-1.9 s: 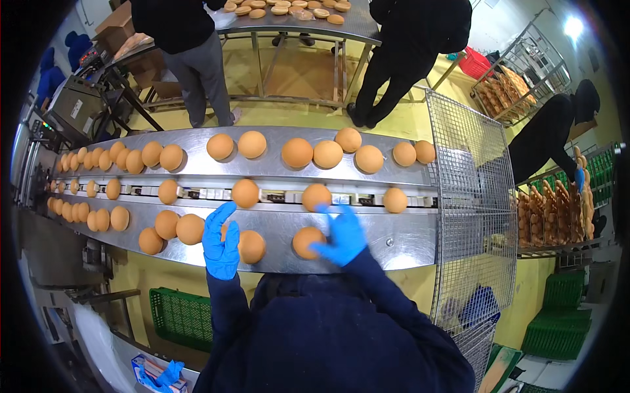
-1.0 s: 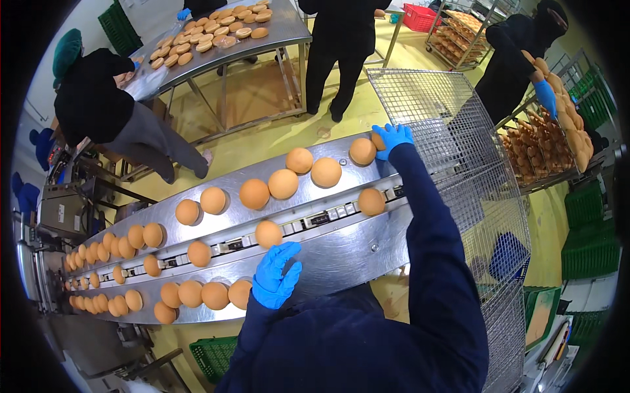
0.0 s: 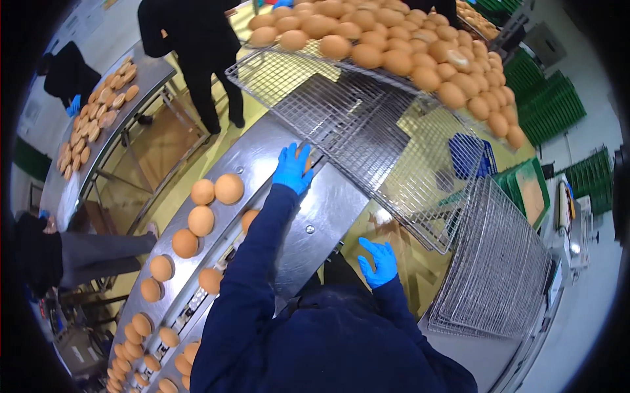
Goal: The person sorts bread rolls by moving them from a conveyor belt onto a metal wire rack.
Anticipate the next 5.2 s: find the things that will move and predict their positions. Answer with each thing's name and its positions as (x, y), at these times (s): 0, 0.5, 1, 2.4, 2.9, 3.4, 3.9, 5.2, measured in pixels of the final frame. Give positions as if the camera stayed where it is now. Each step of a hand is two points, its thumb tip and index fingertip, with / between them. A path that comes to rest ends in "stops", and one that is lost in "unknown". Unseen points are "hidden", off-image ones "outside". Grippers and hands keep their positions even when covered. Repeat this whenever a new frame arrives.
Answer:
golden bread roll: (301, 157) (142, 305) (142, 305) (142, 305) (142, 305) hidden hidden hidden
golden bread roll: (366, 56) (366, 56) (340, 149) (207, 234) (207, 234) (207, 234) (207, 234) hidden
golden bread roll: (397, 62) (397, 62) (364, 172) (289, 234) (301, 165) (264, 209) stops
golden bread roll: hidden (418, 212) (418, 212) (418, 212) (369, 164) (317, 143) (282, 185) (282, 185)
golden bread roll: hidden (405, 181) (405, 181) (405, 181) (405, 181) (405, 181) (404, 174) (160, 340)
golden bread roll: hidden hidden hidden (430, 178) (430, 178) (430, 178) (430, 178) (298, 157)
left hand: (312, 171)/(308, 149) (362, 198)/(356, 151) (361, 191)/(354, 155) (306, 244)/(280, 221) (303, 179)/(302, 159) (269, 236)/(263, 223) (277, 219)/(275, 206) (285, 226)/(281, 214)
right hand: (360, 260)/(362, 242) (410, 215)/(445, 210) (402, 218)/(436, 213) (335, 177)/(344, 149) (357, 170)/(368, 142) (307, 159)/(316, 125) (389, 190)/(401, 166) (299, 172)/(298, 158)

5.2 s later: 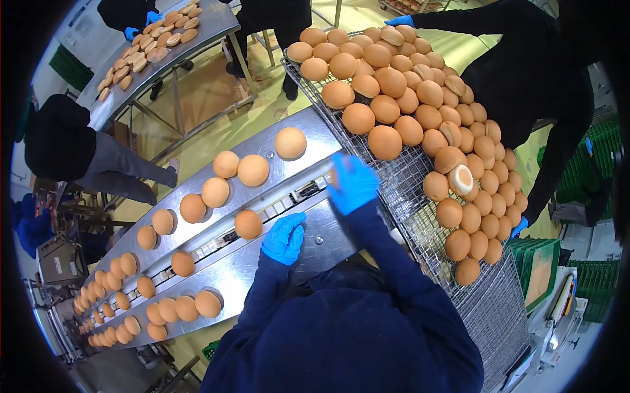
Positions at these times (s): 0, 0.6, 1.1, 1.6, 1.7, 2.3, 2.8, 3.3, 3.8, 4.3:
golden bread roll: (340, 177) (178, 270) (178, 270) (178, 270) (178, 270) (178, 270) hidden hidden hidden hidden
golden bread roll: (385, 142) (345, 167) (261, 219) (261, 219) (261, 219) (261, 219) (261, 219) (261, 219) hidden hidden
golden bread roll: (436, 186) (436, 186) (428, 181) (312, 190) (312, 190) (312, 190) (312, 190) (312, 190) hidden hidden
golden bread roll: (449, 160) (449, 160) (449, 160) (417, 160) (417, 160) (333, 176) (299, 193) stops
bread roll with white-ringed base: (461, 179) (461, 179) (461, 179) (461, 179) (461, 179) (461, 179) (359, 164) (307, 190) stops
golden bread roll: (449, 213) (449, 213) (449, 213) (449, 213) (449, 213) (449, 213) (449, 213) (444, 207) (318, 182) (318, 182)
golden bread roll: (458, 245) (458, 245) (458, 245) (458, 245) (458, 245) (458, 245) (458, 245) (458, 245) (458, 245) (385, 186)
left hand: (301, 229)/(302, 216) (298, 224)/(300, 213) (294, 226)/(296, 214) (293, 229)/(294, 219) (296, 223)/(298, 212) (297, 223)/(299, 212) (301, 215)/(303, 204) (289, 215)/(292, 204) (296, 217)/(300, 207) (299, 199)/(302, 189)
right hand: (335, 180)/(341, 166) (338, 180)/(341, 154) (415, 180)/(430, 166) (383, 173)/(406, 150) (411, 166)/(437, 147) (339, 188)/(342, 160) (344, 172)/(364, 139) (429, 209)/(449, 193) (362, 199)/(380, 174) (374, 192)/(383, 166)

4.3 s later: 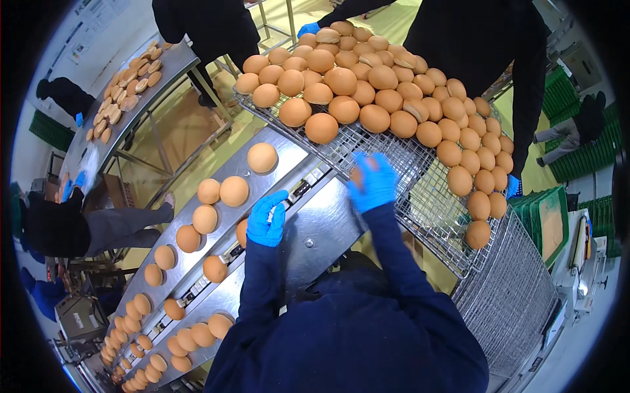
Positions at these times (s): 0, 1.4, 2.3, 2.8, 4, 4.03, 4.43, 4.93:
golden bread roll: (362, 175) (222, 262) (222, 262) hidden hidden hidden hidden hidden
golden bread roll: (321, 128) (264, 210) (210, 270) hidden hidden hidden hidden hidden
golden bread roll: (374, 118) (279, 185) (274, 215) (228, 255) hidden hidden hidden hidden
golden bread roll: (403, 124) (304, 154) (303, 185) (191, 287) (191, 287) (191, 287) (191, 287) hidden
golden bread roll: hidden (379, 125) (379, 125) (382, 127) (231, 247) (230, 247) (208, 274) (208, 274)
golden bread roll: hidden (408, 126) (408, 126) (403, 127) (273, 207) (271, 213) (266, 220) (266, 220)
golden bread roll: hidden (433, 136) (433, 136) (434, 134) (297, 183) (295, 188) (316, 176) (272, 213)
left hand: (281, 207)/(282, 196) (286, 215)/(278, 201) (281, 222)/(276, 207) (385, 149)/(378, 116) (248, 243)/(227, 231) (246, 246)/(224, 235) (249, 229)/(227, 216) (320, 121)/(292, 94)
right hand: (354, 184)/(357, 157) (286, 206)/(292, 166) (310, 200)/(309, 175) (397, 139)/(423, 127) (276, 222)/(287, 189) (273, 226)/(283, 193) (313, 189)/(328, 160) (378, 110)/(400, 90)

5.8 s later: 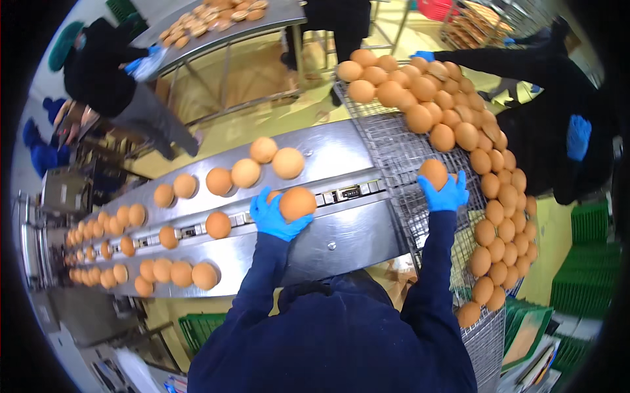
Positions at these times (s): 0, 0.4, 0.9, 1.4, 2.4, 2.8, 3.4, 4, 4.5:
golden bread roll: (274, 200) (261, 210) (226, 253) (226, 253) hidden hidden hidden hidden hidden
golden bread roll: (297, 203) (286, 223) (317, 245) (350, 224) (283, 216) (283, 216) (283, 216) hidden hidden
golden bread roll: (432, 174) (327, 204) (282, 208) (282, 208) hidden hidden hidden hidden hidden
golden bread roll: (453, 182) (341, 187) (361, 191) (326, 197) (326, 197) (326, 197) hidden hidden hidden
golden bread roll: hidden hidden hidden (499, 215) (488, 228) (416, 205) (227, 228) (137, 241) hidden
golden bread roll: hidden hidden hidden (488, 234) (479, 258) (413, 239) (252, 225) (277, 237) (345, 212)
golden bread roll: hidden hidden hidden (483, 262) (457, 290) (461, 293) (334, 205) (286, 207) (286, 207)
golden bread roll: hidden hidden hidden (471, 314) (473, 306) (475, 307) (359, 195) (353, 190) (310, 200)
left hand: (312, 218)/(287, 193) (295, 239)/(275, 211) (318, 263)/(311, 225) (355, 241)/(341, 205) (461, 271)/(478, 242) (403, 258)/(406, 220) (268, 233)/(237, 216) (289, 250)/(260, 219) (314, 268)/(299, 218)
right hand: (412, 182)/(440, 173) (319, 215)/(343, 188) (353, 203)/(371, 180) (390, 258)/(398, 245) (437, 287)/(467, 289) (442, 294)/(467, 294) (323, 223)/(343, 195) (346, 200)/(373, 181) (334, 223)/(340, 197)

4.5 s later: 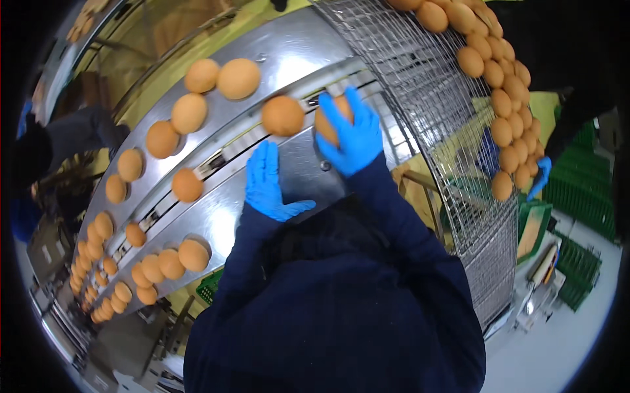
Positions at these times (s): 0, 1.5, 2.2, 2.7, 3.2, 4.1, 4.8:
golden bread roll: (335, 120) (183, 191) (183, 191) hidden hidden hidden hidden
golden bread roll: hidden (299, 119) (282, 196) (329, 149) (341, 91) (208, 168) (208, 168)
golden bread roll: hidden (419, 103) (207, 225) (207, 225) (207, 225) hidden hidden
golden bread roll: hidden (444, 91) (336, 135) (342, 132) (342, 132) (342, 132) hidden
bread roll with pale base: hidden (445, 35) (445, 35) (445, 35) (445, 35) (278, 118) (211, 167)
golden bread roll: hidden hidden (487, 115) (487, 115) (487, 115) (460, 107) (345, 101)
left hand: (312, 199)/(275, 144) (330, 143)/(293, 105) (299, 211)/(270, 175) (344, 163)/(334, 125) (353, 96)/(355, 66) (285, 115)/(265, 97) (205, 167)/(186, 158)
right hand: (321, 137)/(322, 102) (411, 105)/(426, 81) (347, 107)/(380, 91) (372, 185)/(377, 168) (467, 124)/(494, 119) (443, 113)/(466, 107) (324, 126)/(358, 81)

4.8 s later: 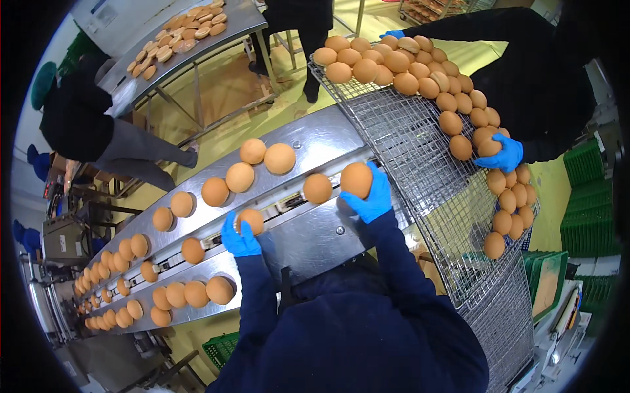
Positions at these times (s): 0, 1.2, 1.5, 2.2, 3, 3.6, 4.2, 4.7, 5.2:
golden bread roll: (356, 180) (271, 209) (271, 209) hidden hidden hidden hidden hidden hidden
golden bread roll: (461, 147) (452, 142) (444, 145) (232, 230) hidden hidden hidden hidden hidden
golden bread roll: hidden (471, 165) (463, 162) (251, 213) (176, 257) hidden hidden hidden hidden
golden bread roll: hidden (483, 228) (482, 218) (328, 189) (375, 161) (342, 173) (342, 173) (342, 173) hidden
golden bread roll: hidden (511, 217) (504, 212) (334, 175) (317, 189) (317, 189) (317, 189) hidden hidden
golden bread roll: hidden (448, 122) (448, 122) (448, 122) (448, 122) (448, 122) (422, 170) (299, 197) (257, 236)
golden bread roll: hidden hidden hidden hidden (495, 181) (505, 178) (483, 182) (336, 167) (348, 190)
left hand: (244, 221)/(229, 211) (475, 179)/(465, 156) (468, 176)/(451, 153) (255, 208)/(238, 219) (200, 221)/(187, 230) (423, 139)/(423, 111) (419, 190)/(420, 165) (312, 204)/(302, 183) (303, 222)/(295, 203)
right hand: (340, 197)/(366, 164) (467, 243)/(486, 218) (465, 231)/(486, 216) (322, 211)/(330, 173) (357, 173)/(386, 146) (472, 180)/(494, 176) (469, 184)/(490, 189) (328, 185)/(351, 157) (332, 203)/(359, 180)

